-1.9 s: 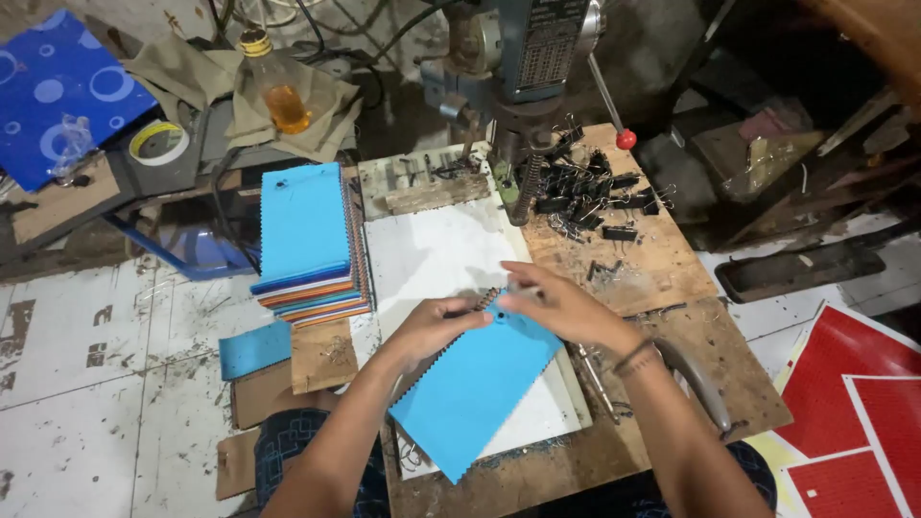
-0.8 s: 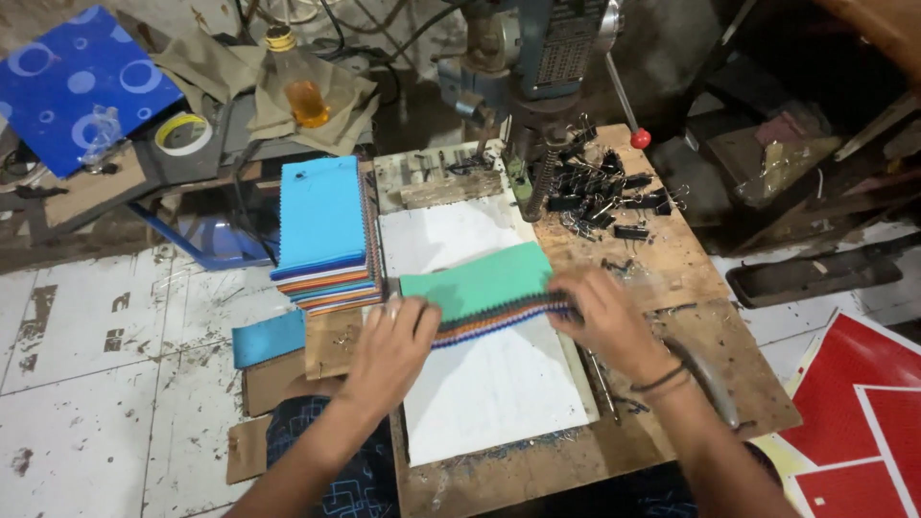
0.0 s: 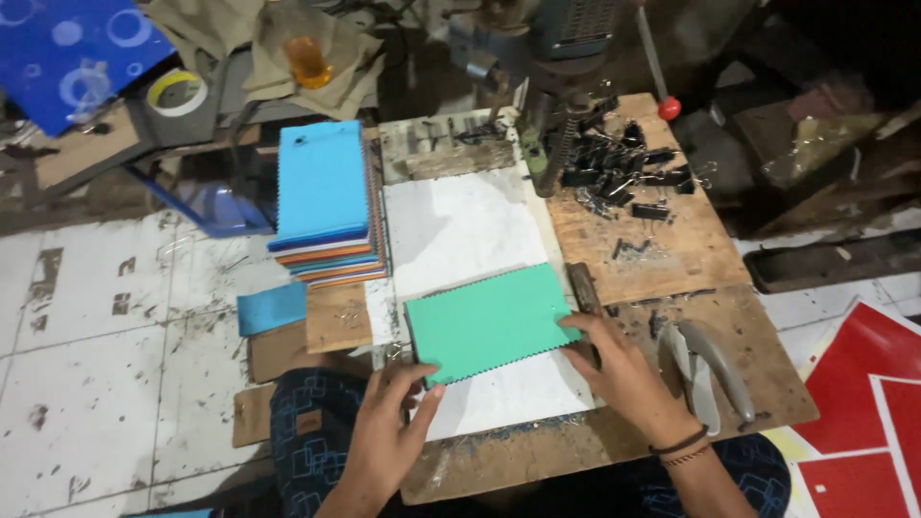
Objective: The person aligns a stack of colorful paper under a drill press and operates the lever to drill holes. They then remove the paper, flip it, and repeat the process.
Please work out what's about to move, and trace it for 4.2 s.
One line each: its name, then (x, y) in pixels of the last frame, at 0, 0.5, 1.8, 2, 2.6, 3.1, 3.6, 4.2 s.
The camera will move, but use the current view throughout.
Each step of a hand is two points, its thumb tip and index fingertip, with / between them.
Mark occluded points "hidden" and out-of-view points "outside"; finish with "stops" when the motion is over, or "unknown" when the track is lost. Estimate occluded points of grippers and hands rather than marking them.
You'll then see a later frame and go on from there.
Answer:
stack of colorful zigzag-edged sheets with a green face: (489, 324) (494, 302) (502, 283) (505, 282) (503, 285) (504, 286) (503, 287) (504, 274)
left hand: (437, 389)/(439, 369) (439, 365)/(431, 336) (443, 275)/(415, 258) (442, 272)/(415, 259) (455, 258)/(409, 245) (471, 254)/(414, 245) (447, 269)/(429, 232) (443, 301)/(405, 284)
right hand: (564, 360)/(562, 322) (558, 344)/(563, 310) (563, 253)/(578, 235) (559, 246)/(576, 236) (555, 248)/(576, 236) (555, 249)/(574, 236) (561, 264)/(579, 248) (571, 267)/(577, 259)

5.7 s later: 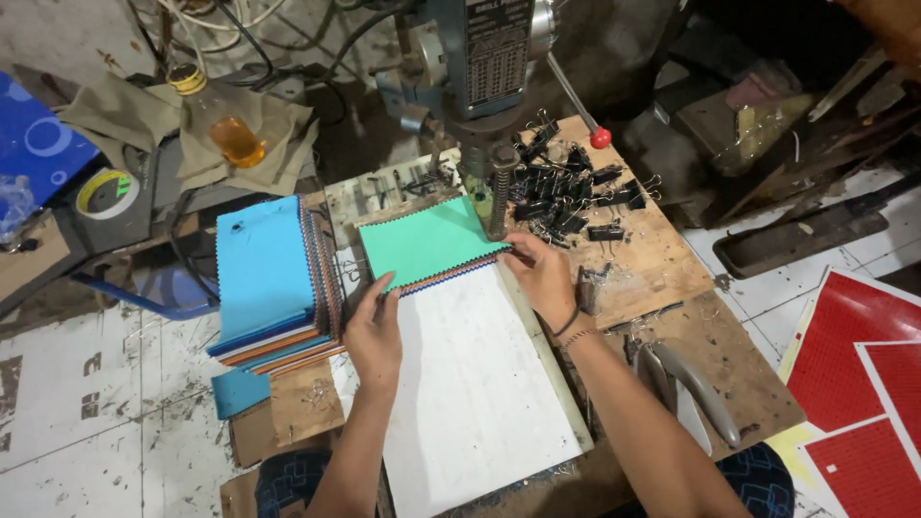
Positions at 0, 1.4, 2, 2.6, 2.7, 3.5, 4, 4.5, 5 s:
drill press feed lever with red knobs: (573, 94) (573, 94) (573, 94) (573, 94) (573, 94) (573, 94) (565, 88) outside (595, 64)
left hand: (399, 289)/(391, 271) (406, 298)/(393, 270) (405, 299)/(393, 271) (405, 298)/(393, 270) (404, 300)/(393, 271) (484, 271)/(457, 217) (482, 264)/(462, 216) (483, 262)/(460, 211) (482, 263)/(467, 213)
right hand: (504, 260)/(503, 240) (513, 263)/(517, 232) (515, 255)/(513, 245) (495, 264)/(505, 244) (496, 260)/(501, 245) (496, 256)/(499, 244) (587, 143)/(572, 128) outside (618, 65)/(623, 105)

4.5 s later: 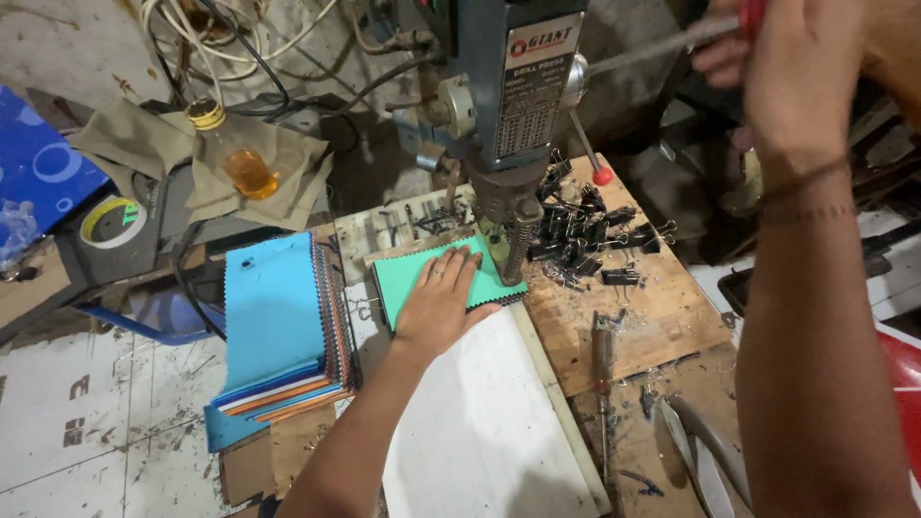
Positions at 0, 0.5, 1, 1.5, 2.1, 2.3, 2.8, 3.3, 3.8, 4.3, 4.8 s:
drill press feed lever with red knobs: (655, 49) (625, 121) (607, 117) (616, 6) (628, 32) (647, 40) (654, 53) (657, 65) (657, 73) (658, 80) (658, 83)
right hand: outside (651, 126)/(651, 161) outside outside (728, 11)/(699, 26) outside/(717, 33) outside/(731, 16) (777, 18)/(739, 38) (775, 39)/(736, 52) (773, 58)/(737, 64) (772, 67)/(737, 71)

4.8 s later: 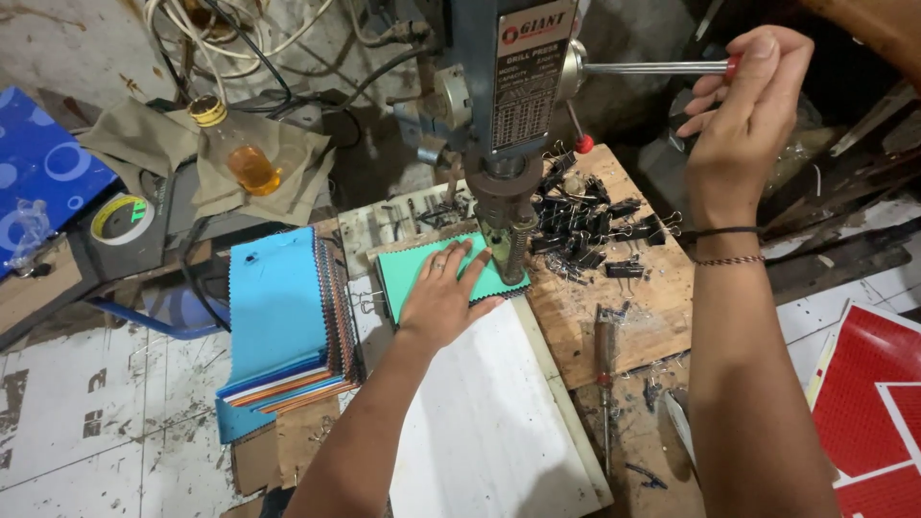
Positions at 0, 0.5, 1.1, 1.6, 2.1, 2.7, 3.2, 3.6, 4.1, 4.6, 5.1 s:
drill press feed lever with red knobs: (658, 68) (657, 72) (656, 77) (653, 83) (651, 87) (649, 91) (647, 95) (647, 99) (645, 104) (642, 107) (640, 109)
right hand: (771, 46)/(736, 52) (767, 55)/(736, 55) (767, 64)/(733, 69) (763, 79)/(728, 78) (759, 91)/(729, 84) (752, 102)/(722, 94) (747, 113)/(719, 104) (742, 120)/(715, 111) (736, 126)/(712, 120) (730, 135)/(707, 125) (724, 140)/(704, 132)

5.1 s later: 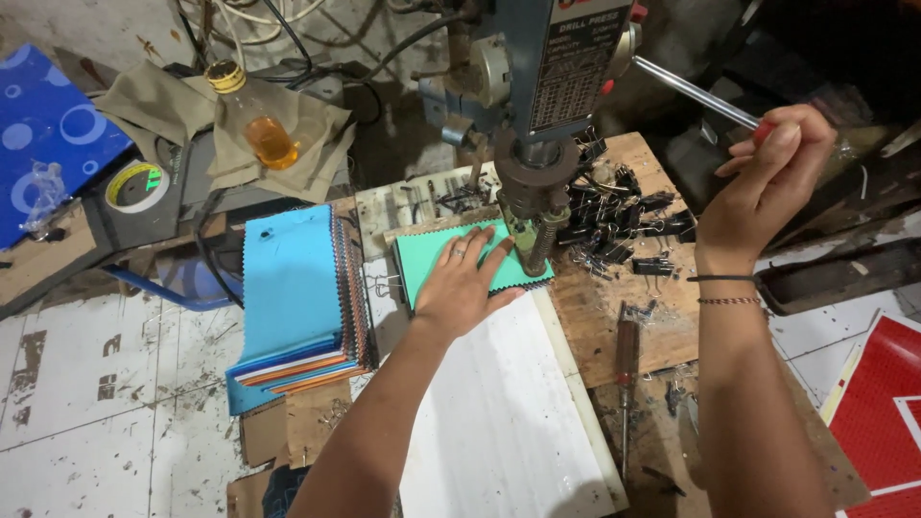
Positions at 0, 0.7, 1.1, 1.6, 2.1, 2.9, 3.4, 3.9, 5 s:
drill press feed lever with red knobs: (696, 94) (694, 97) (691, 97) (691, 98) (689, 100) (652, 63) (660, 79) (653, 85) (648, 88)
right hand: (794, 132)/(767, 122) (785, 141)/(759, 131) (782, 142)/(760, 131) (780, 144)/(760, 133) (777, 146)/(753, 138) (654, 48)/(682, 156) (670, 87)/(721, 135) (667, 93)/(695, 150) (661, 97)/(668, 151)

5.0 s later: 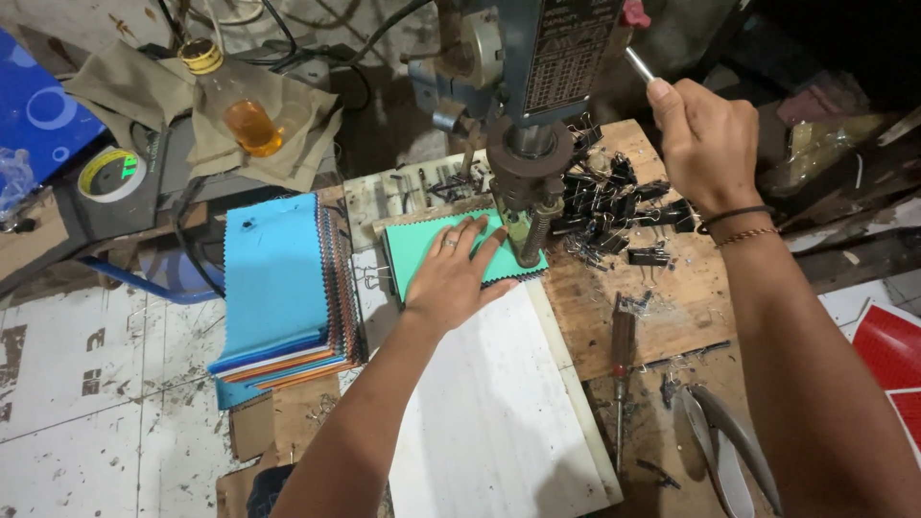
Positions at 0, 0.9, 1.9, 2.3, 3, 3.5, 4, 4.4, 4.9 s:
right hand: (660, 81)/(667, 138) (657, 85)/(656, 134) (654, 89)/(653, 133) (654, 88)/(649, 129) (651, 88)/(646, 131) stops

